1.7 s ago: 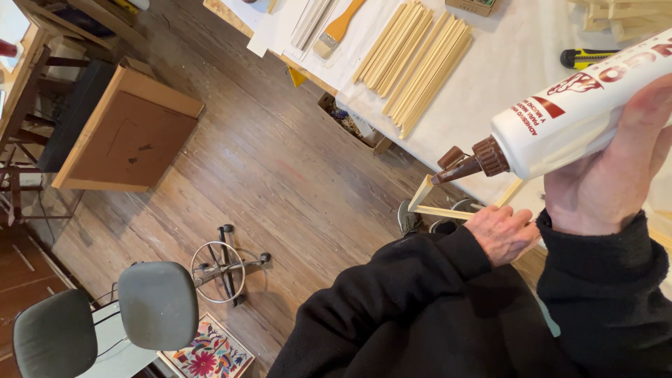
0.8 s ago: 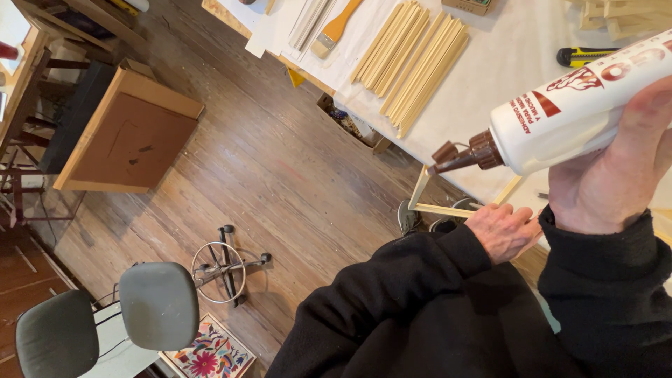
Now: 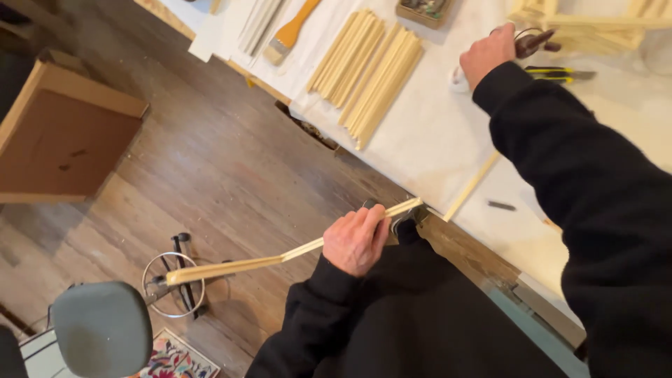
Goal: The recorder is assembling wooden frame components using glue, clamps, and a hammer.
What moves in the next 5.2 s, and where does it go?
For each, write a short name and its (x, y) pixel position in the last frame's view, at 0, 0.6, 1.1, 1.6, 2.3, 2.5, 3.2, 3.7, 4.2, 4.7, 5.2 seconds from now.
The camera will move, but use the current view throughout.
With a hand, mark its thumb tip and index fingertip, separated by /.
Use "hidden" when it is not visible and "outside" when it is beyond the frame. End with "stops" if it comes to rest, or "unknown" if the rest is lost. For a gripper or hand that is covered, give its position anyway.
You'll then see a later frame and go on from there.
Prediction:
L-shaped wooden frame piece: (284, 257) (279, 233) (329, 229) (323, 235) (318, 235) (319, 235) (320, 235) (320, 235) (321, 234) (342, 228) (397, 252)
left hand: (387, 215)/(381, 213) (396, 213)/(390, 206) (451, 245)/(453, 232) (454, 249)/(454, 236) (452, 248)/(453, 235) (452, 248)/(454, 234) (455, 249)/(454, 236) (454, 250)/(456, 237) (451, 249)/(452, 235) (443, 248)/(450, 225) (281, 229)/(349, 231)
right hand: (474, 61)/(478, 62) (475, 164)/(461, 144) (534, 281)/(523, 252) (543, 279)/(530, 253) (549, 277)/(531, 251) (554, 280)/(538, 253) (552, 281)/(535, 248) (547, 277)/(531, 249) (554, 278)/(540, 250) (596, 259)/(577, 228) (511, 204)/(522, 146)

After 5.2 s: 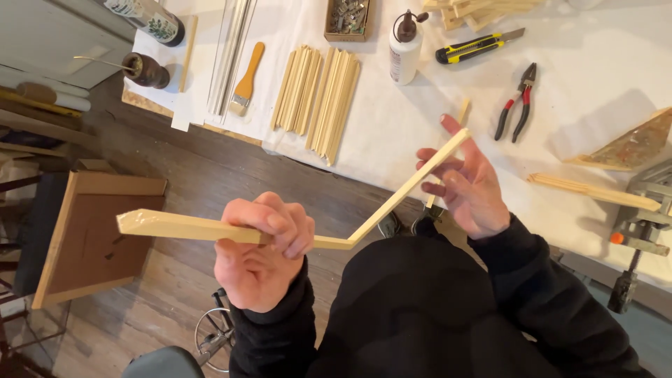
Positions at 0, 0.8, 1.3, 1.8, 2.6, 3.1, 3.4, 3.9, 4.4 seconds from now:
L-shaped wooden frame piece: (348, 244) (338, 244) (338, 239) (335, 240) (333, 238) (328, 236) (329, 236) (335, 232) (548, 154)
left hand: (214, 245)/(275, 232) (399, 240)/(424, 206) (404, 241)/(429, 209) (403, 242)/(429, 212) (402, 240)/(429, 209) (402, 237)/(425, 207) (402, 238)/(427, 207) (406, 237)/(433, 207) (543, 257)/(582, 250)
right hand: (446, 172)/(446, 122) (483, 222)/(503, 171) (496, 222)/(484, 208) (502, 218)/(489, 204) (499, 225)/(486, 209) (506, 232)/(489, 212) (504, 224)/(488, 203) (541, 224)/(524, 208) (546, 196)/(549, 145)

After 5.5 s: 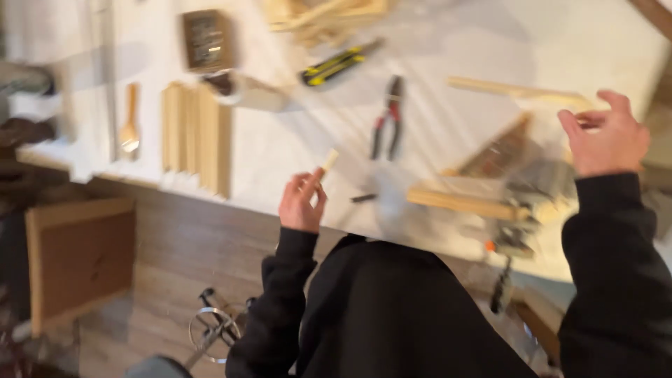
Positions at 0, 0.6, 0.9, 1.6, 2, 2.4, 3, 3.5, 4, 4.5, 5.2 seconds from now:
white glue bottle with brown nozzle: (226, 88) (247, 93) (232, 114) (221, 174) (206, 163) (232, 160) (283, 140) (297, 134) (204, 172) stops
L-shaped wooden frame piece: (556, 100) (375, 116) stops
L-shaped wooden frame piece: (323, 168) (127, 323) (109, 330) (102, 354) (63, 343) (57, 330) (57, 343) (73, 336) (55, 357) (50, 364) (71, 358)
left hand: (317, 187)/(318, 168) (202, 275)/(198, 265) (183, 271)/(175, 265) (166, 276)/(155, 268) (159, 277)/(138, 263) (167, 275)/(142, 259) (160, 278)/(141, 263) (172, 269)/(155, 253) (163, 266)/(141, 249) (161, 271)/(139, 253) (171, 261)/(155, 241)
right hand: (552, 121)/(575, 110) (285, 81)/(249, 86) (256, 89)/(246, 81) (235, 186)/(250, 139) (236, 171)/(227, 116) (239, 174)/(245, 107) (284, 117)/(253, 130) (298, 127)/(267, 143) (179, 258)/(161, 222) (175, 251)/(160, 228) (201, 261)/(194, 243)

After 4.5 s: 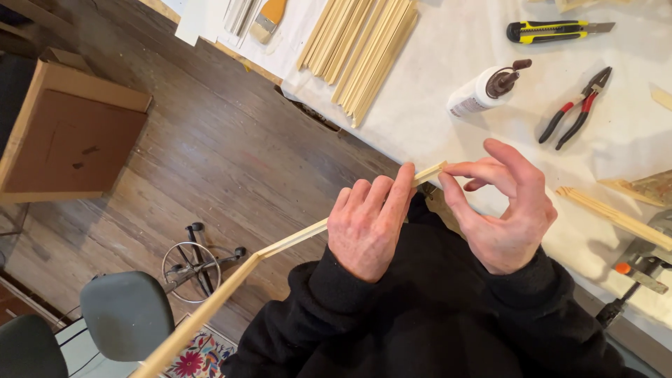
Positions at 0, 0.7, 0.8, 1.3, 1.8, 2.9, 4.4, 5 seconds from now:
white glue bottle with brown nozzle: (483, 91) (483, 91) (483, 91) (483, 91) (483, 91) (483, 91) (483, 91) outside
L-shaped wooden frame piece: (258, 255) (258, 254) (257, 251) (271, 244) (281, 238) (286, 236) (286, 250) (268, 259)
left hand: (410, 191)/(408, 161) (397, 183)/(398, 153) (396, 178)/(394, 150) (410, 197)/(413, 165) (411, 204)/(416, 168) (413, 200)/(419, 168) (378, 200)/(382, 177) (362, 197)/(362, 176)
right hand: (443, 173)/(495, 140) (431, 195)/(463, 173) (437, 200)/(476, 170) (446, 191)/(466, 127) (438, 190)/(477, 125) (438, 192)/(483, 121) (500, 133)/(428, 115) outside

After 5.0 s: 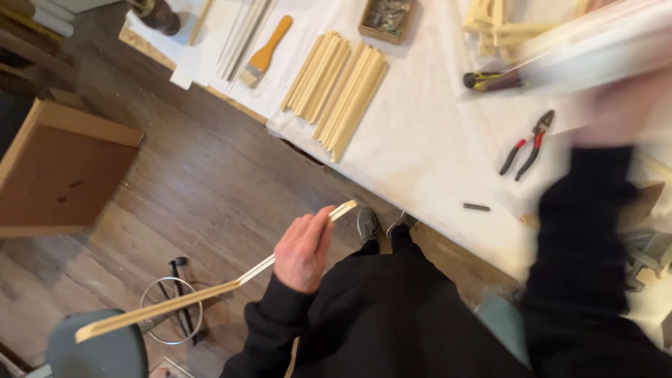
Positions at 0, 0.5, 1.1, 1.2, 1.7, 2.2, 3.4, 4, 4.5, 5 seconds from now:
white glue bottle with brown nozzle: (593, 50) (432, 165) (478, 125) (472, 123) (473, 124) (474, 126) hidden (362, 157) (359, 160) (411, 91)
L-shaped wooden frame piece: (239, 281) (230, 279) (244, 234) (244, 231) (241, 226) (242, 224) (354, 226) (361, 227) (355, 228) (344, 230)
left hand: (330, 223)/(330, 204) (324, 218)/(319, 201) (363, 207)/(361, 182) (364, 205)/(362, 180) (363, 200)/(364, 174) (367, 202)/(366, 175) (443, 232)/(438, 232) (437, 235)/(436, 233) (434, 233)/(434, 226) (432, 229)/(436, 217)
right hand: (591, 56)/(561, 32) (475, 130)/(461, 116) (545, 118)/(509, 94) (537, 119)/(515, 83) (530, 120)/(498, 104) (527, 125)/(498, 105) unknown

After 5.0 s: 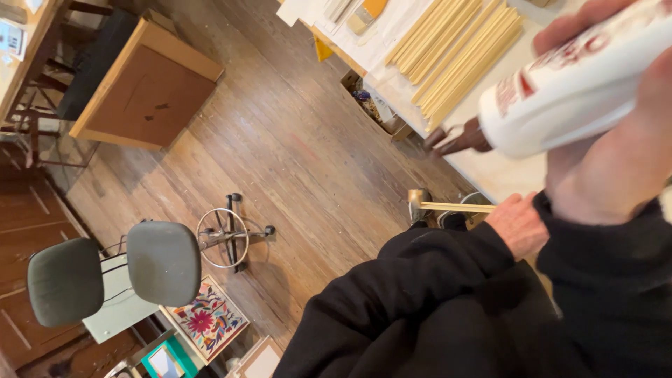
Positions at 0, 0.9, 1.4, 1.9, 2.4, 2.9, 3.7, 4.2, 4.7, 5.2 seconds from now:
white glue bottle with brown nozzle: (594, 52) (614, 7) (611, 28) stops
L-shaped wooden frame piece: (424, 205) (334, 209) (373, 165) (392, 170) (384, 175) (383, 177) (388, 179) (391, 180) (391, 181) (394, 176)
left hand: (534, 228)/(543, 215) (446, 188)/(449, 167) (508, 190)/(522, 165) (533, 204)/(555, 179) (534, 210)/(554, 182) (534, 214)/(554, 184) (536, 216)/(559, 188) (533, 215)/(557, 189) (538, 216)/(562, 190) (537, 215)/(563, 188)

